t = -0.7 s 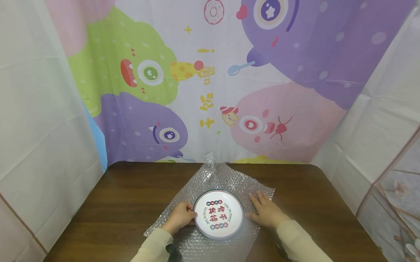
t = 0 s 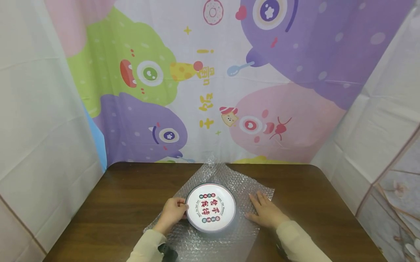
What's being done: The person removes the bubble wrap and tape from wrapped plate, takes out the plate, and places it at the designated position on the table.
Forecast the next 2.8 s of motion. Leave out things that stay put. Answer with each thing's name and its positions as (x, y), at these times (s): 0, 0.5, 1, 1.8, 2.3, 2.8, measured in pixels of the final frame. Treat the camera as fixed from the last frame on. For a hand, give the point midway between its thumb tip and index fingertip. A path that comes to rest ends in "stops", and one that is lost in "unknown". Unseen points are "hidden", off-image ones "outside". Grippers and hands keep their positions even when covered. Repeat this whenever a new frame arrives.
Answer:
white plate with red lettering: (211, 208) (184, 194) (146, 188) (130, 202) stops
left hand: (186, 201) (161, 192) (124, 194) (109, 210) stops

